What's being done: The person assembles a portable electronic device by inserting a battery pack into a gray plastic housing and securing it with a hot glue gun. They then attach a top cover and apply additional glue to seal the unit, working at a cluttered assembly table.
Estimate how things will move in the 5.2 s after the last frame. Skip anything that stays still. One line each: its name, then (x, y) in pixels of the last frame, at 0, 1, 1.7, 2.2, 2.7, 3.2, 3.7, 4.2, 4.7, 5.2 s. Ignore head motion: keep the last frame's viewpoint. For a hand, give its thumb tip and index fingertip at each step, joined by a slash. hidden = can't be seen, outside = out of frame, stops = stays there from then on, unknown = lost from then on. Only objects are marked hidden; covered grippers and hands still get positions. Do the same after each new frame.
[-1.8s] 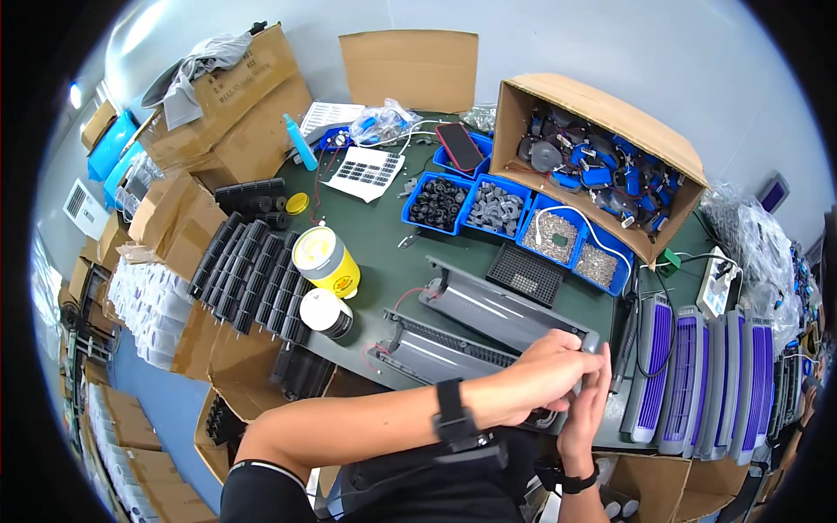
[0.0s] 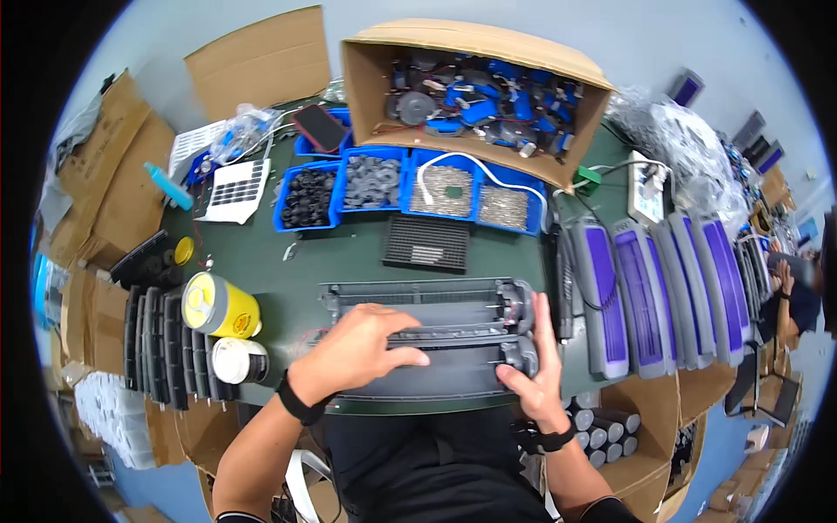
gray plastic fan housing: (432, 306) (415, 309) (425, 298) (436, 285) (430, 289) (430, 288) (437, 297) (431, 306) (436, 301) (448, 299)
gray plastic fan housing: (425, 367) (417, 373) (425, 363) (439, 351) (432, 354) (429, 354) (433, 363) (423, 370) (439, 366) (455, 362)
black cylindrical fan rotor: hidden hidden hidden (125, 346) (142, 340) (156, 338) (261, 327) (425, 309) (411, 306) (411, 306)
black cylindrical fan rotor: hidden hidden hidden (135, 350) (152, 339) (167, 341) (254, 369) (409, 322) (425, 366) (420, 365)
left hand: (424, 350)/(416, 330) (320, 361)/(321, 340) (331, 335)/(340, 324) (244, 386)/(227, 360) (169, 370)/(145, 363) (183, 386)/(156, 371) (223, 418)/(196, 374) (361, 329)/(373, 290) (395, 396)/(366, 354) (391, 385)/(369, 356)
right hand: (501, 370)/(538, 298) (524, 353)/(529, 286) (531, 357)/(530, 293) (537, 333)/(532, 294) (539, 335)/(525, 324) (532, 339)/(525, 296) (528, 351)/(524, 292) (516, 359)/(508, 297) (511, 340)/(507, 295) (507, 342)/(501, 298)

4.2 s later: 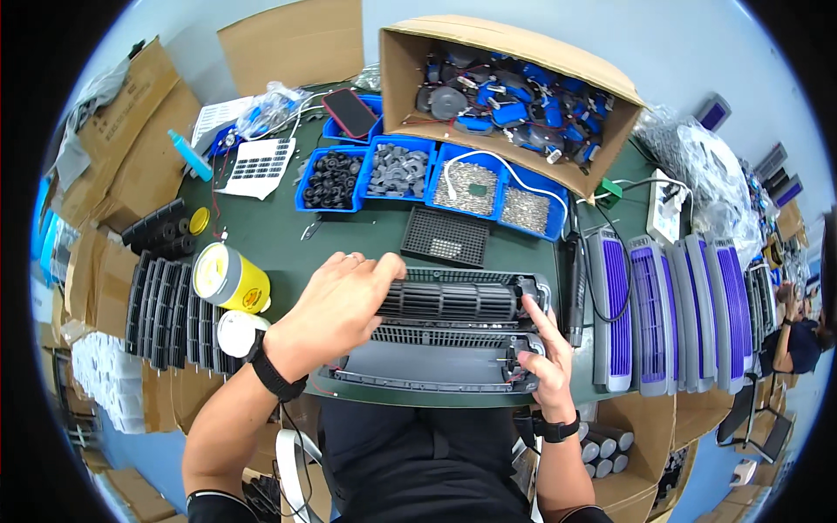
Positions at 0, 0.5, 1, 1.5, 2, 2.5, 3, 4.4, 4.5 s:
gray plastic fan housing: (447, 299) (454, 295) (465, 294) (473, 296) (465, 296) (469, 294) (479, 294) (469, 298) (468, 297)
gray plastic fan housing: (432, 362) (449, 359) (465, 357) (474, 358) (464, 354) (460, 358) (474, 359) (456, 357) (455, 357)
black cylindrical fan rotor: (425, 312) (439, 358) (434, 356) (440, 354) (442, 354) (434, 357) stops
left hand: (375, 315)/(393, 277) (402, 385)/(378, 340) (399, 374)/(380, 343) (404, 369)/(388, 338) (407, 367)/(398, 341) (386, 306)/(385, 278) (390, 320)/(382, 283) (413, 317)/(402, 288) (414, 317)/(403, 288)
right hand: (525, 362)/(524, 299) (523, 341)/(523, 296) (519, 343)/(517, 299) (520, 341)/(513, 294) (526, 338)/(516, 296) (524, 343)/(516, 298) (516, 344)/(514, 295) (508, 368)/(537, 293) (508, 368)/(536, 293)

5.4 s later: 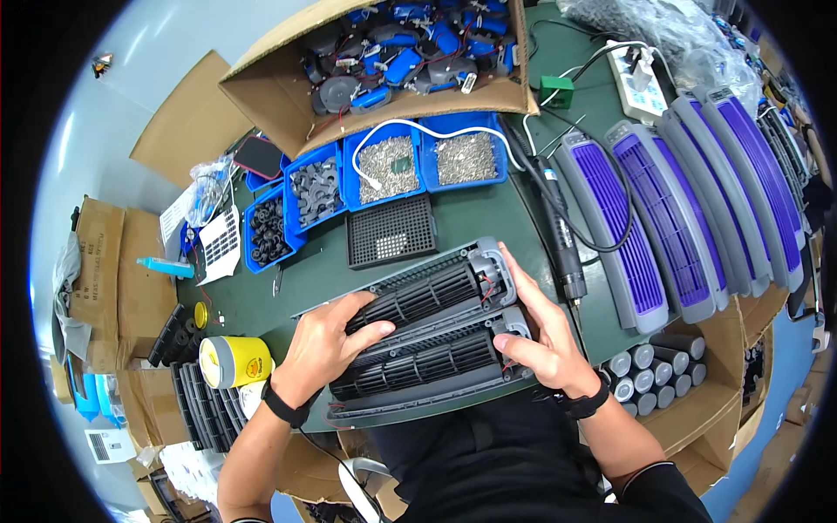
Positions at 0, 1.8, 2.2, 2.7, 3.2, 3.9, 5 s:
gray plastic fan housing: (412, 294) (420, 289) (415, 298) (413, 295) (437, 282) (436, 289) (441, 281)
gray plastic fan housing: (425, 369) (444, 354) (437, 363) (430, 365) (453, 352) (452, 356) (460, 347)
left hand: (384, 328)/(369, 296) (262, 420)/(233, 405) (335, 399)/(286, 350) (305, 331)/(322, 296) (269, 273)/(257, 244) (295, 237)/(292, 226) (289, 360)/(306, 335)
right hand: (504, 344)/(505, 253) (530, 333)/(523, 249) (530, 340)/(524, 250) (548, 343)/(530, 266) (558, 336)/(539, 255) (558, 337)/(536, 265) (562, 329)/(548, 252)

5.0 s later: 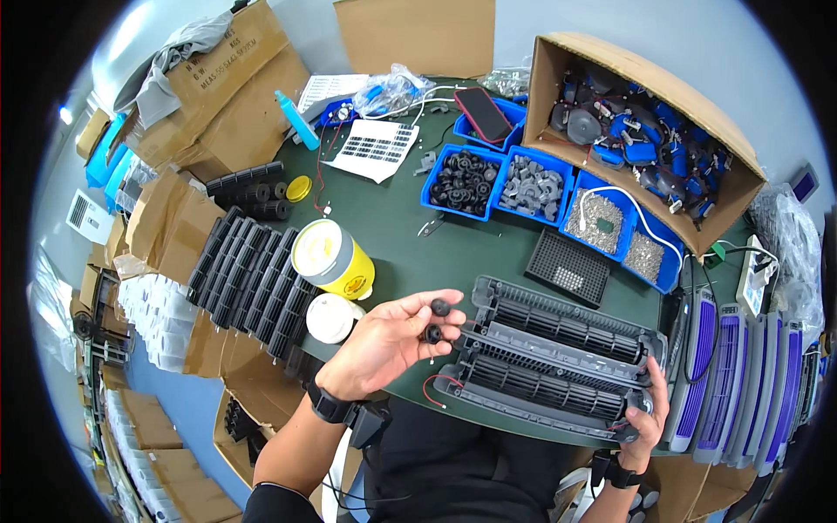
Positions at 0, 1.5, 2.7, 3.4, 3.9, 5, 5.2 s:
gray plastic fan housing: (543, 387) (541, 396) (545, 392) (547, 393) (542, 404) stops
small black round bushing: (441, 307) (459, 359) stops
small black round bushing: (433, 335) (421, 356) (420, 360) (412, 327) (474, 297) (483, 306) (483, 305)
left hand: (429, 309)/(456, 298) (451, 371)/(447, 353) (457, 365)/(459, 354) (427, 337)/(437, 313) (467, 299)/(467, 288) (477, 313)/(477, 296) (481, 309)/(478, 294)
right hand: (633, 417)/(647, 359) (636, 418)/(650, 362) (641, 415)/(658, 361) (641, 415)/(655, 362) (637, 420)/(654, 368) stops

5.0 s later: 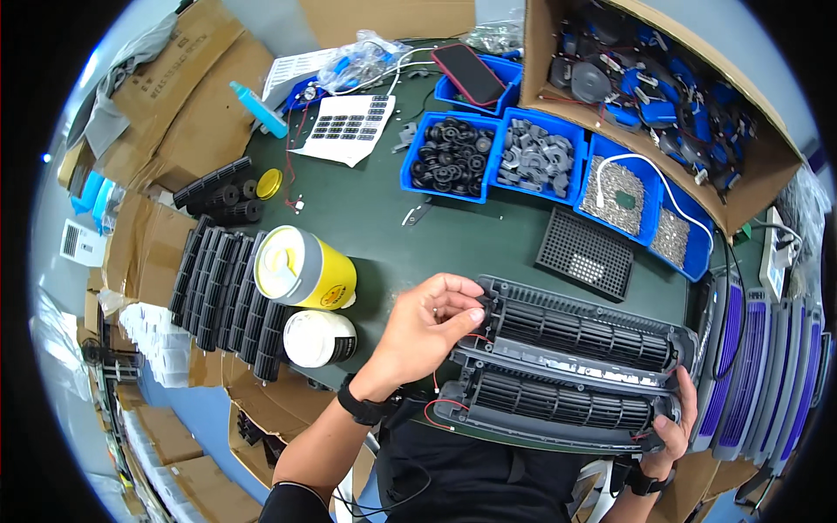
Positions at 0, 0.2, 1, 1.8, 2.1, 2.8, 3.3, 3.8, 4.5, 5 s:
small gray plastic clip: hidden hidden hidden hidden (557, 145) (436, 327) (411, 369) (459, 392) (465, 386) (465, 384)
small gray plastic clip: hidden hidden hidden hidden hidden (428, 356) (408, 398) hidden hidden (417, 371)
left hand: (479, 315)/(478, 294) (484, 310)/(479, 291) (473, 300)/(463, 280) (533, 164)/(548, 154) (537, 164)/(544, 157) (443, 327)/(447, 314) (410, 367)/(424, 359) (448, 406)/(444, 382) (455, 398)/(451, 376) (416, 352)/(427, 337)

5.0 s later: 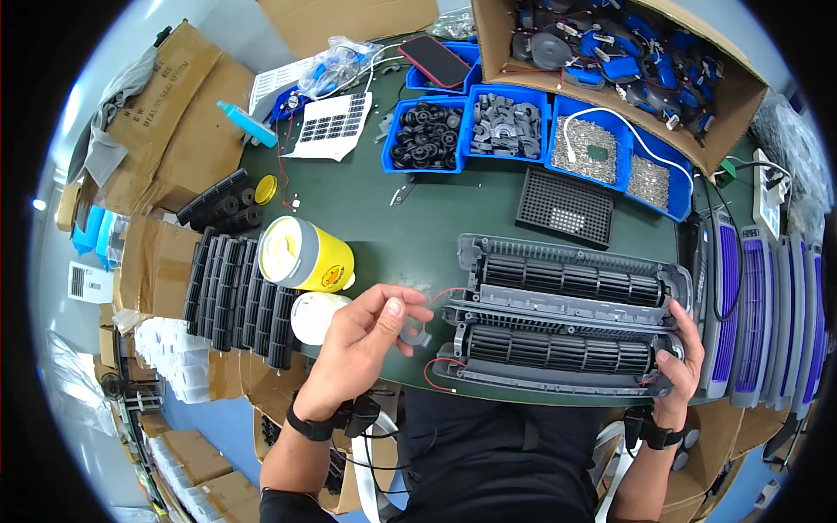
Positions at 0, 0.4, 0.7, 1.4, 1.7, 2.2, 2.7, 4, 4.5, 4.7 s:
gray plastic fan housing: (573, 280) (575, 280) (576, 279) (575, 281) (575, 281) (582, 284) (579, 293) (576, 283) (546, 279) (546, 279)
gray plastic fan housing: (557, 352) (558, 351) (561, 351) (560, 353) (560, 352) (568, 353) (565, 365) (566, 354) (545, 352) (539, 354)
small gray plastic clip: (415, 335) (414, 319) (420, 304) (408, 297) (405, 301) (423, 281) (473, 272) hidden hidden hidden
left hand: (411, 316)/(421, 302) (415, 331)/(421, 310) (416, 311)/(418, 296) (404, 306)/(410, 288) (412, 307)/(407, 285) (416, 284)/(418, 270) (463, 283)/(462, 263) (531, 333)/(550, 290) (502, 322)/(518, 307) (498, 327)/(512, 312)
right hand: (665, 363)/(668, 303) (665, 363)/(670, 303) (666, 361)/(673, 301) (667, 364)/(670, 305) (666, 362)/(670, 304) (670, 361)/(678, 303) (669, 371)/(674, 319) (652, 363)/(654, 306) (676, 323)/(699, 288) (669, 288)/(706, 259)

